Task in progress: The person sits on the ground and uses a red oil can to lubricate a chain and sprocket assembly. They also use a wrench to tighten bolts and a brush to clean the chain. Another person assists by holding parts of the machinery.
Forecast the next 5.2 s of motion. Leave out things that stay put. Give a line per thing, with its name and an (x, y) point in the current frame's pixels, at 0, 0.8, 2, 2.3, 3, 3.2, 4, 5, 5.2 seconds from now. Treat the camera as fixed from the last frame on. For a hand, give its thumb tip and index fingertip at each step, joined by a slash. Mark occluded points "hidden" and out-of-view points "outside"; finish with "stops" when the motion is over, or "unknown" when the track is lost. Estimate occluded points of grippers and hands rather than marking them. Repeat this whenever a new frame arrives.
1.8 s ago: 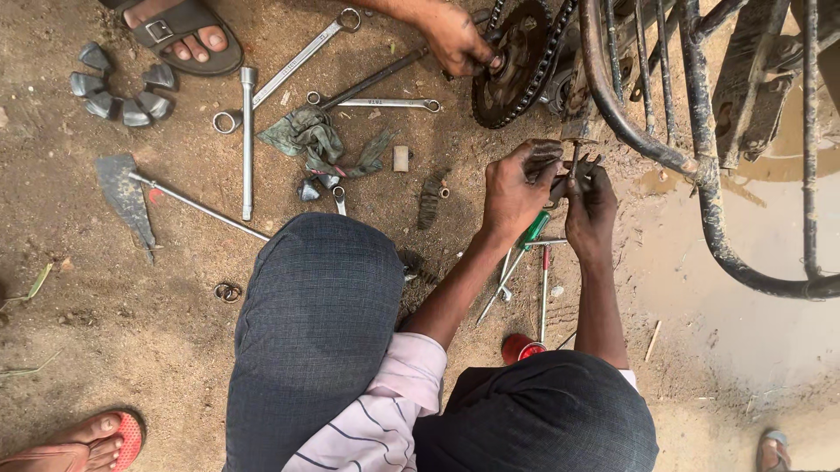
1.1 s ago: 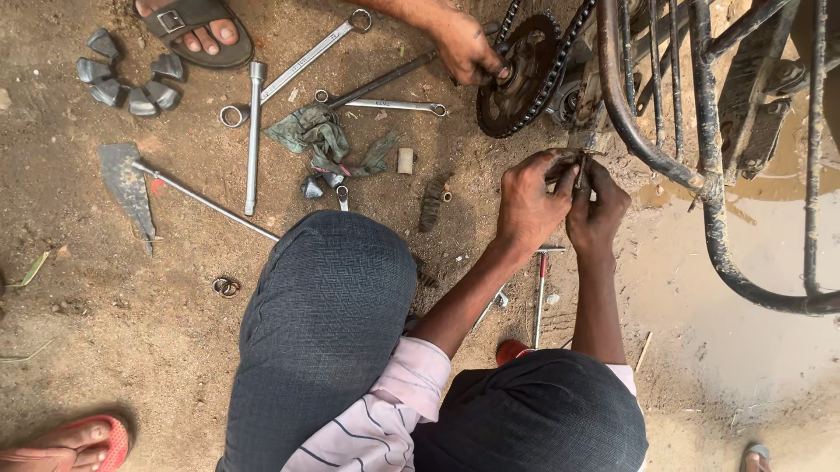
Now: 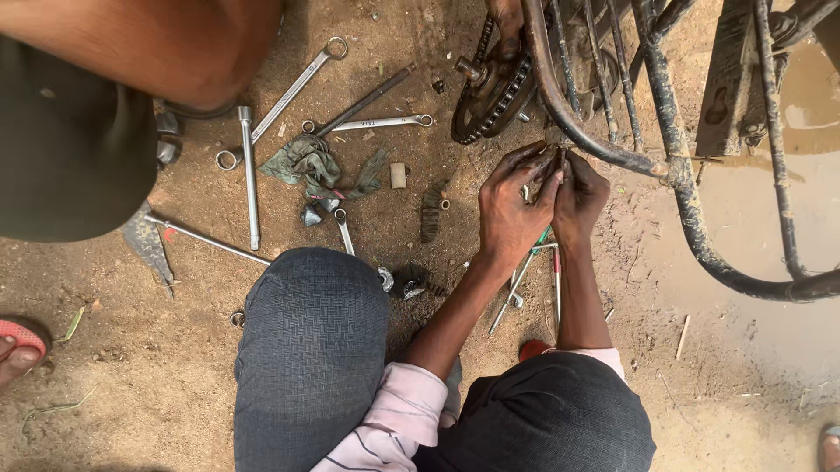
dark flat wrench: (538, 182) (549, 167) (592, 139) (538, 141) (610, 182) (602, 173) (557, 156) (618, 211) (629, 179)
left hand: (553, 173)/(547, 154) (574, 159)/(565, 151) (519, 146)/(543, 153) (478, 173)/(512, 171) (547, 168)/(541, 162) (560, 163)/(555, 154) (521, 163)/(534, 167) (565, 154)/(569, 152) (567, 156)/(569, 157)
right hand: (560, 165)/(560, 151) (572, 149)/(576, 140) (571, 133)/(606, 125) (503, 146)/(508, 154) (623, 197)/(643, 188) (614, 188)/(631, 181) (559, 157)/(563, 143) (664, 225)/(668, 215) (682, 198)/(684, 189)

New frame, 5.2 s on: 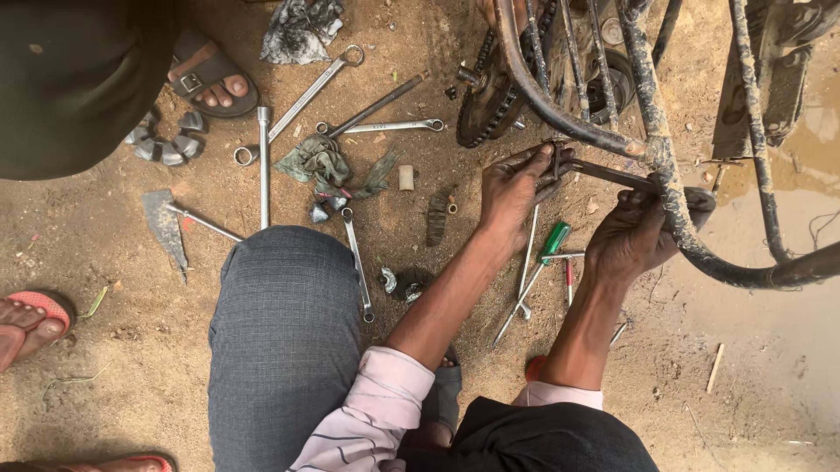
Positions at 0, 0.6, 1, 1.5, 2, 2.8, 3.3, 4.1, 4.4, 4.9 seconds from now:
dark flat wrench: (614, 176) (596, 157) (598, 157) (590, 177) (581, 201) (539, 190) (570, 157) (555, 144) (558, 146) (536, 142)
left hand: (551, 155)/(555, 156) (548, 162)/(544, 178) (547, 157)/(530, 184) (516, 167)/(519, 172) (537, 189)/(539, 177) (558, 183)/(556, 165) (557, 188)/(553, 170) (553, 154)/(531, 157) (550, 145)/(513, 155) (519, 154)/(525, 146)
right hand: (669, 193)/(673, 185) (629, 159)/(642, 160) (641, 158)/(662, 160) (477, 153)/(475, 153) (575, 205)/(593, 197) (575, 179)/(577, 154) (575, 162)/(578, 150) (574, 149)/(571, 151) (581, 158)/(578, 154) (520, 136)/(535, 131)

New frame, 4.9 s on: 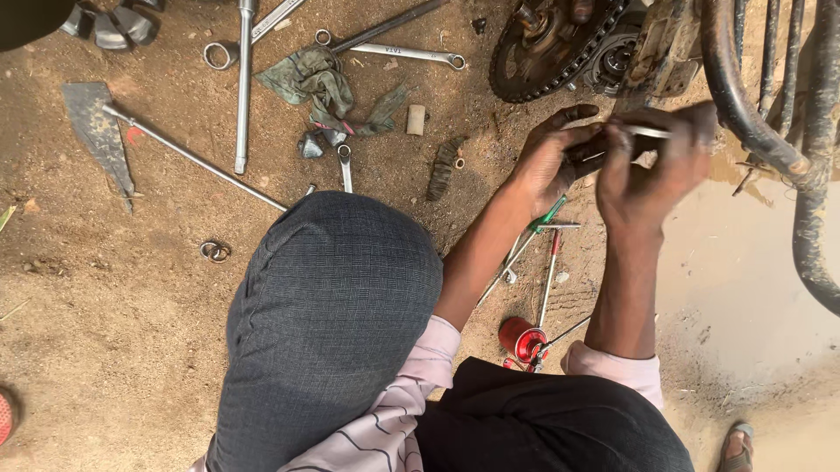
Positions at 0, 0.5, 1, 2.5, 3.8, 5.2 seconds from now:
dark flat wrench: (638, 131) (649, 158) (658, 181) (698, 143) (667, 142) (696, 136)
left hand: (584, 130)/(588, 121) (541, 164)/(552, 173) (605, 157)/(608, 149) (605, 145)/(608, 131) (641, 125)/(618, 125) (622, 132)/(617, 125)
right hand: (621, 119)/(640, 117) (527, 144)/(553, 124) (665, 176)/(656, 180) (748, 173)/(744, 153) (683, 169)/(702, 167) (696, 149)/(741, 135)

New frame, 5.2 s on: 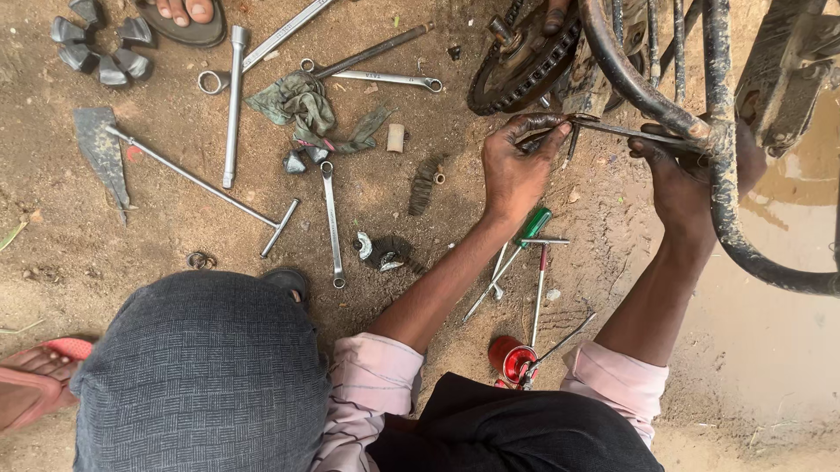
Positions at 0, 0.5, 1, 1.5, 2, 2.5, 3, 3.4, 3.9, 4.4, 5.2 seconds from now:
dark flat wrench: (637, 134) (556, 119) (549, 157) (604, 203) (624, 146) (616, 136) (608, 131) (603, 116) (606, 153) hidden hidden
left hand: (564, 134)/(560, 128) (485, 138)/(523, 138) (470, 167)/(472, 159) (581, 181)/(583, 172) (596, 145)/(589, 138) (595, 136)/(585, 140) (577, 129)/(574, 125) (580, 127)/(581, 114) (588, 132)/(586, 113) (585, 144)/(589, 115) (577, 143)/(588, 117)
right hand: (638, 145)/(678, 129) (505, 139)/(513, 129) (524, 176)/(523, 173) (604, 214)/(616, 195) (628, 164)/(628, 144) (623, 156)/(627, 137) (617, 142)/(617, 134) (620, 140)/(611, 143) (609, 160)/(614, 143) (588, 148)/(595, 139) (616, 147)/(618, 138)

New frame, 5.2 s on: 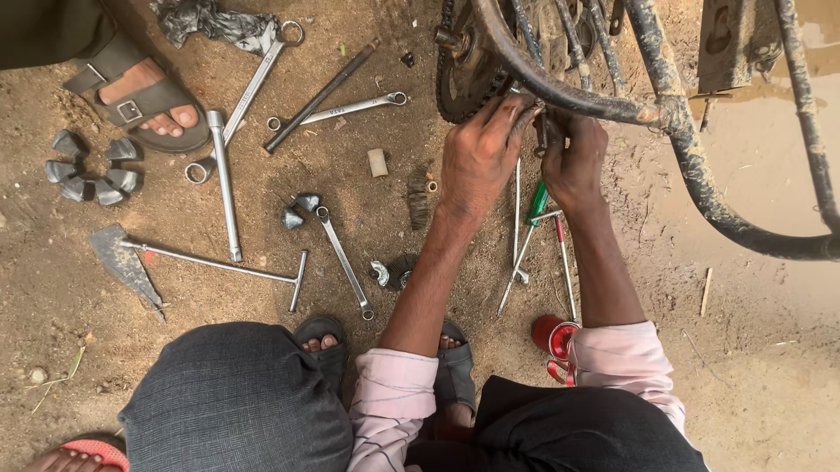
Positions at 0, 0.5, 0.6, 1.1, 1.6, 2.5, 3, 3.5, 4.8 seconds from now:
dark flat wrench: hidden (552, 118) (556, 109) (587, 111) (614, 132) (592, 121) (601, 100) (587, 99) hidden
left hand: (518, 121)/(519, 92) (517, 120)/(521, 98) (514, 113)/(521, 101) (514, 104)/(525, 88) (517, 108)/(559, 94) (510, 105)/(563, 85) (513, 107)/(564, 90) (530, 102)/(558, 97) (515, 112)/(552, 109)
right hand: (561, 112)/(558, 103) (559, 120)/(550, 109) (569, 128)/(565, 114) (612, 134)/(592, 101) (613, 139)/(633, 116) (644, 112)/(635, 103) (624, 101)/(621, 95) (632, 95)/(623, 92) (535, 139)/(537, 130)

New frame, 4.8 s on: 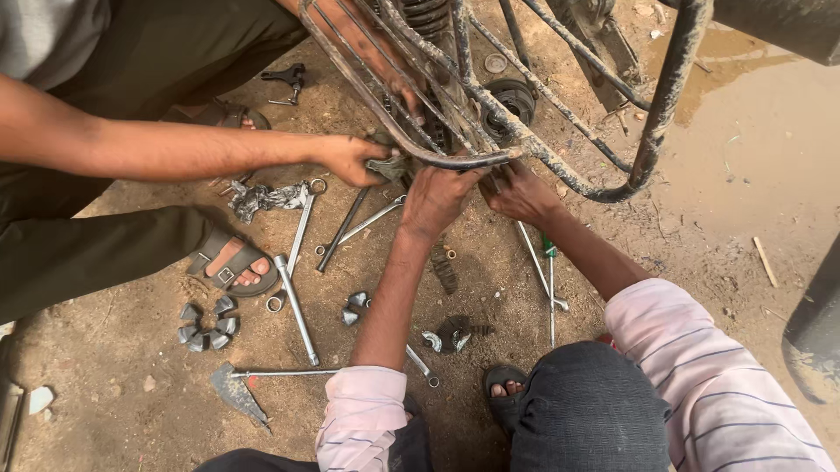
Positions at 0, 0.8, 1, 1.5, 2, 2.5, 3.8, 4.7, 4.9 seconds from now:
dark flat wrench: hidden (549, 224) (546, 214) (544, 175) (519, 162) (518, 158) (473, 169) (533, 220) (517, 209)
left hand: (469, 176)/(494, 163) (512, 226)/(500, 200) (522, 227)/(506, 208) (489, 216)/(484, 204) (481, 188)/(480, 180) (481, 186)/(479, 179) (499, 224)/(511, 217) (484, 184)/(473, 177) (473, 168)/(472, 166)
right hand: (508, 187)/(507, 180) (595, 198)/(552, 204) (561, 204)/(532, 203) (578, 145)/(564, 157) (544, 146)/(526, 153) (543, 142)/(524, 149) (459, 199)/(460, 194) (573, 183)/(566, 184) (554, 158)/(543, 159)

